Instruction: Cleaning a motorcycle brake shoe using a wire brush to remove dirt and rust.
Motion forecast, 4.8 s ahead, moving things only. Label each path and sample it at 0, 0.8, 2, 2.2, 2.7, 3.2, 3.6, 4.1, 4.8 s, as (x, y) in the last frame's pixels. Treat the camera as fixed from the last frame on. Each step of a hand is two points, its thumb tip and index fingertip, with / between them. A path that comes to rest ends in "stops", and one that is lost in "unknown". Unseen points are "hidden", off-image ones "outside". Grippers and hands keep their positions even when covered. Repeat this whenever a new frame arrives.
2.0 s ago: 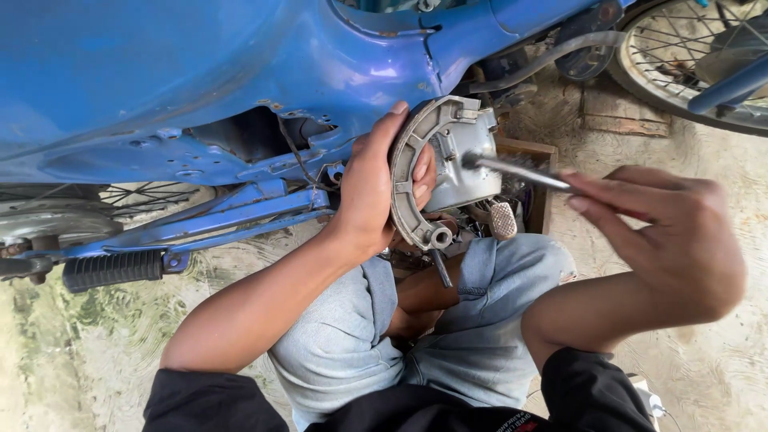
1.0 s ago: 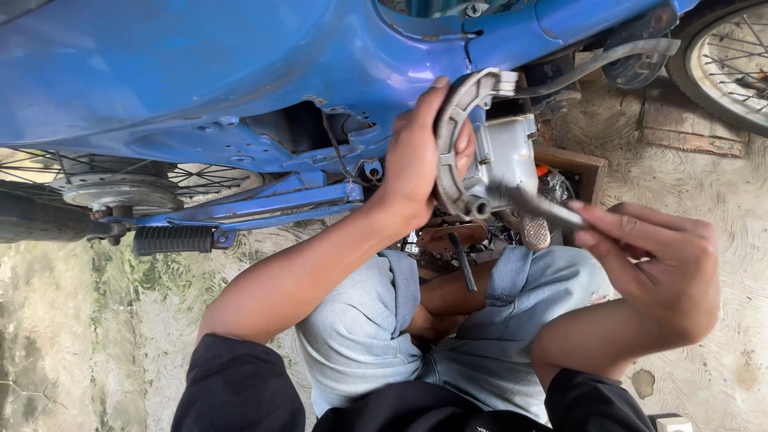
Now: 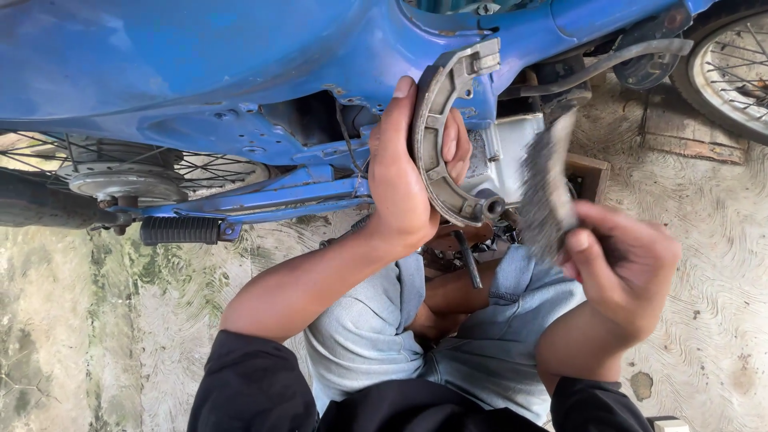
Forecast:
curved metal brake shoe: (430, 130) (440, 133) (443, 135) (450, 137) (447, 137) (445, 134) stops
wire brush: (554, 192) (559, 182) (550, 177) (518, 197) (529, 206) (549, 173) (560, 176) (516, 202) (537, 183)
left hand: (402, 88)/(440, 151) (422, 84)/(447, 151) (426, 90)/(454, 147) (428, 94)/(465, 143) (427, 89)/(457, 155) (427, 87)/(454, 150) (426, 83)/(450, 152) (422, 85)/(451, 152) (424, 89)/(450, 153)
right hand: (570, 230)/(570, 207) (572, 220)/(576, 199) (564, 207)/(573, 192) (544, 220)/(546, 203) (551, 234)/(548, 221) (563, 201)/(568, 183) (575, 208)/(579, 187) (542, 226)/(543, 207) (554, 205)/(556, 189)

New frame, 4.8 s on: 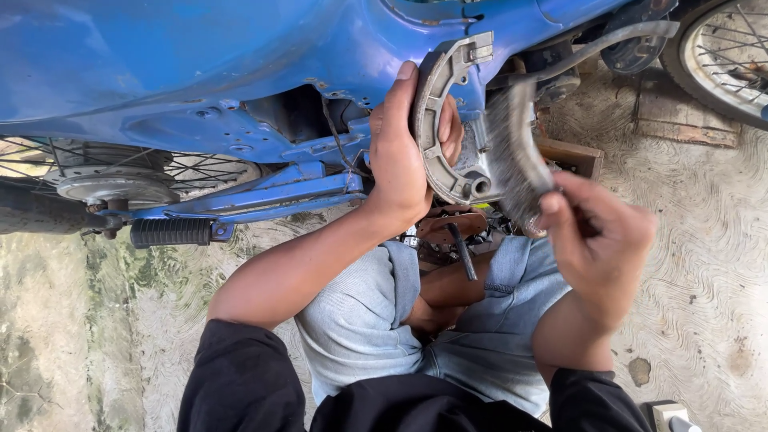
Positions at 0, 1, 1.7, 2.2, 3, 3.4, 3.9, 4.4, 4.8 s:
wire brush: (528, 168) (508, 185) (512, 181) (540, 172) (528, 180) (516, 178) (507, 187) (510, 184) (512, 172)
left hand: (407, 73)/(437, 139) (408, 75)/(443, 137) (410, 79)/(449, 140) (407, 82)/(438, 144) (406, 83)/(440, 146) (406, 80)/(440, 145) (404, 73)/(437, 139) (393, 71)/(426, 132) (390, 72)/(427, 134)
right hand: (545, 189)/(547, 174) (535, 208)/(537, 188) (540, 203)/(540, 185) (560, 205)/(561, 184) (554, 211)/(559, 190) (542, 204)/(546, 184) (532, 218)/(542, 190) (537, 209)/(546, 189) (536, 202)/(546, 181)

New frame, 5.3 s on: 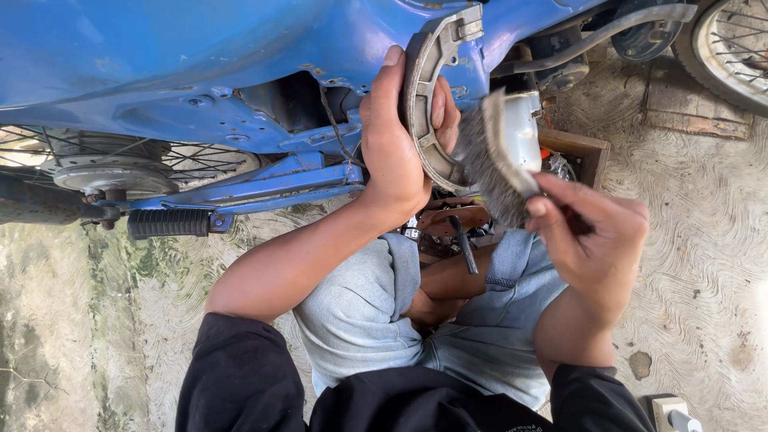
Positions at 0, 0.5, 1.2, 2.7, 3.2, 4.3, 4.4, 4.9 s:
curved metal brake shoe: (419, 98) (414, 96) (403, 92) (399, 92) (421, 97) (458, 111) (458, 112) (465, 112)
wire brush: (504, 168) (503, 168) (506, 176) (515, 174) (492, 169) (502, 147) (502, 153) (502, 145)
left hand: (392, 58)/(430, 122) (387, 58)/(426, 122) (373, 59)/(415, 117) (369, 60)/(413, 114) (391, 66)/(436, 116) (436, 74)/(472, 121) (436, 76)/(470, 123) (443, 83)/(466, 131)
right hand: (531, 196)/(536, 175) (530, 199)/(537, 175) (533, 205)/(536, 182) (539, 202)/(544, 183) (516, 200)/(525, 176) (519, 179)/(525, 165) (517, 189)/(521, 172) (514, 179)/(521, 163)

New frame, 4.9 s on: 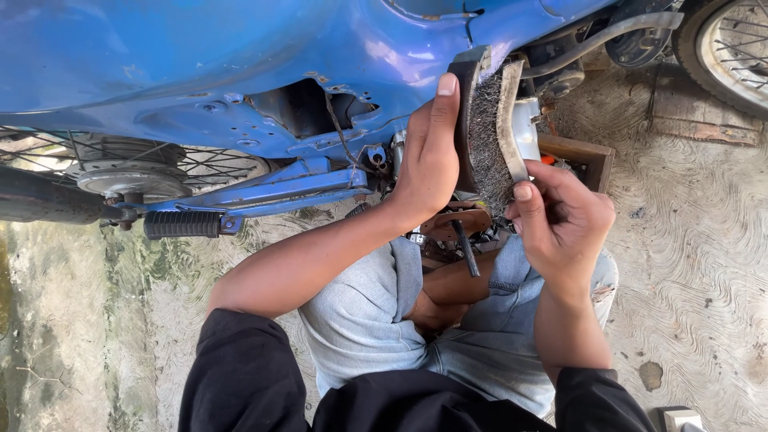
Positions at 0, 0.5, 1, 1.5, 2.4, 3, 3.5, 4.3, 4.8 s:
curved metal brake shoe: (467, 118) (484, 129) (459, 119) (468, 126) (494, 135) (431, 106) (407, 104) (407, 108) (405, 115)
wire brush: (504, 150) (532, 143) (507, 150) (509, 150) (534, 144) (499, 158) (515, 162) (518, 151) (521, 171)
left hand: (444, 89)/(467, 136) (460, 99)/(495, 151) (436, 88)/(474, 127) (447, 99)/(470, 150) (485, 119)/(498, 163) (406, 88)/(456, 116) (375, 86)/(424, 127) (378, 94)/(427, 132) (374, 99)/(421, 141)
right hand: (517, 183)/(523, 168) (548, 182)/(538, 165) (518, 186)/(521, 171) (521, 185)/(523, 171) (540, 181)/(538, 166) (513, 191)/(517, 177) (529, 195)/(533, 179) (531, 183)/(538, 165) (539, 200)/(539, 185)

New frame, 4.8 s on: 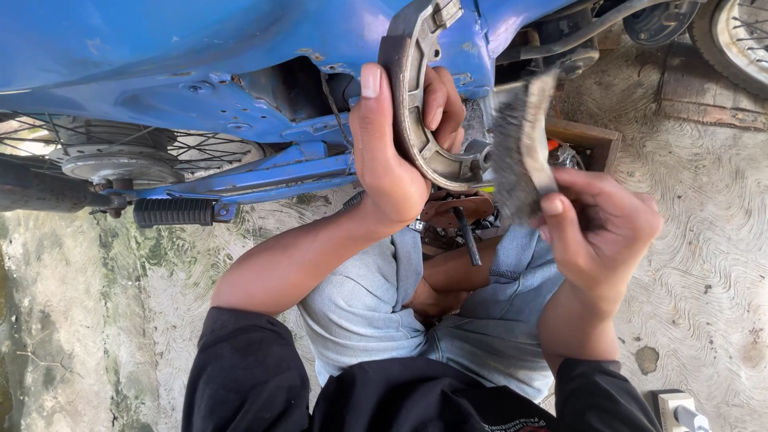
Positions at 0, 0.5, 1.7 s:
wire brush: (530, 158) (546, 133) (536, 123)
left hand: (375, 79)/(426, 126) (372, 83)/(424, 128) (378, 76)/(448, 113)
right hand: (548, 189)/(549, 174) (560, 171)/(555, 158) (549, 162)/(549, 148)

